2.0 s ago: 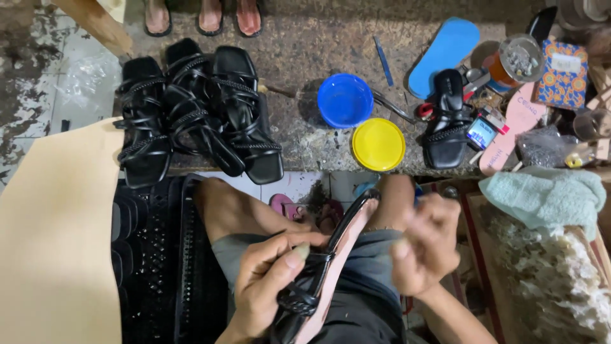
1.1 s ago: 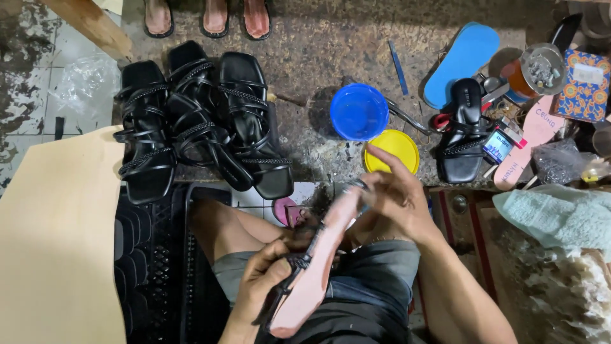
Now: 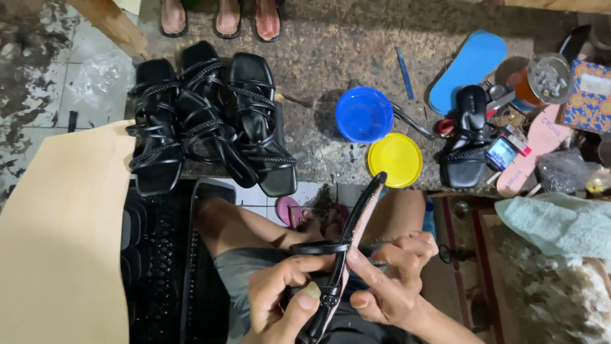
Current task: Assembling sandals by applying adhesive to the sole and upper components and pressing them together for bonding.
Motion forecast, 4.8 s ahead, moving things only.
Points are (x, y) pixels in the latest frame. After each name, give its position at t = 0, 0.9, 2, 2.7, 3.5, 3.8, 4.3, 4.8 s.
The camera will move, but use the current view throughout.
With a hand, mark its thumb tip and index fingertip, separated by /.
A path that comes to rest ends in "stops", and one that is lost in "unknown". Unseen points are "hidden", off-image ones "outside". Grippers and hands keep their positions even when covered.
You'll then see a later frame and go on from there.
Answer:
black strappy sandal with pink underside: (342, 263) (310, 256) (336, 270) (342, 270) (325, 258) (317, 253) (343, 258) (347, 269)
left hand: (316, 289)/(315, 298) (280, 261)/(285, 275) (312, 302)/(301, 319) (316, 297)/(303, 309) (302, 268)/(304, 276) (288, 270)/(294, 279) (306, 279)/(309, 285) (315, 290)/(309, 308)
right hand: (360, 299)/(348, 252) (361, 151)/(367, 130) (361, 323)/(343, 270) outside/(354, 292) (375, 178)/(377, 163) (358, 136)/(367, 129) (370, 318)/(343, 275) (372, 327)/(350, 287)

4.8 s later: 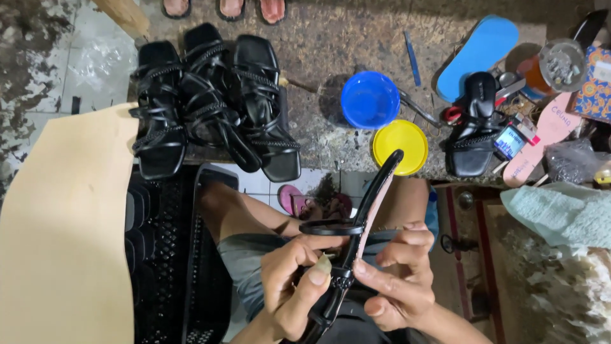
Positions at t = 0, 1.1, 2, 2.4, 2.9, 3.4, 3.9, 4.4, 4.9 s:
black strappy sandal with pink underside: (353, 248) (317, 229) (344, 241) (339, 237) (336, 233) (318, 228) (333, 223) (338, 237) (337, 238)
left hand: (320, 267)/(314, 286) (283, 238)/(303, 227) (312, 250)/(323, 263) (310, 246)/(315, 261) (307, 240)/(318, 249) (282, 222)/(301, 226) (302, 222)/(315, 227) (312, 233)/(321, 249) (310, 233)/(320, 246)
right hand: (377, 305)/(355, 267) (371, 131)/(372, 133) (358, 311)/(341, 274) (356, 311)/(342, 266) (345, 319)/(334, 276) (361, 124)/(370, 118) (364, 303)/(340, 256) (356, 319)/(337, 280) (351, 313)/(338, 273)

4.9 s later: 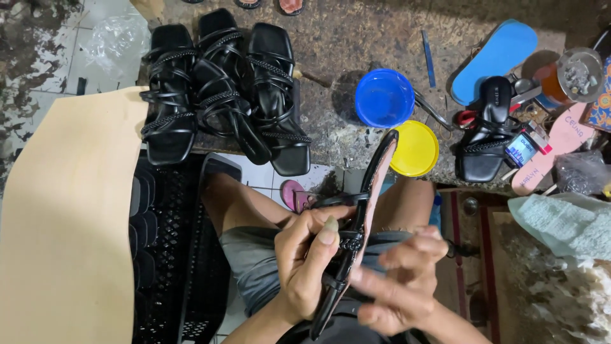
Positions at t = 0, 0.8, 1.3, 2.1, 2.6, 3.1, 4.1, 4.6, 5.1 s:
black strappy sandal with pink underside: (356, 234) (327, 221) (357, 222) (360, 219) (357, 214) (356, 214) (342, 219) (300, 199) (315, 209)
left hand: (330, 227)/(337, 242) (301, 223)/(306, 204) (338, 243)/(336, 223) (347, 254)/(340, 233) (345, 241)/(334, 230) (345, 224)/(335, 218) (315, 213)/(320, 206) (281, 179)/(288, 191) (300, 204)/(306, 198)
right hand: (366, 311)/(352, 270) (378, 121)/(389, 107) (379, 296)/(357, 246) (379, 315)/(357, 273) (371, 322)/(352, 270) (361, 323)/(352, 268) (387, 174)/(390, 148) (397, 127)/(394, 126) (338, 268)/(321, 225)

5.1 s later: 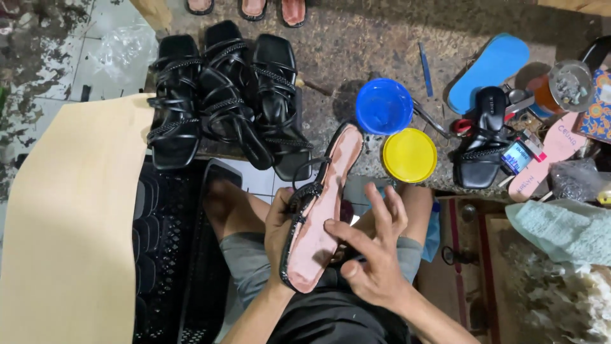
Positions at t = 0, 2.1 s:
right hand: (343, 267)/(326, 226) (348, 234)/(337, 194)

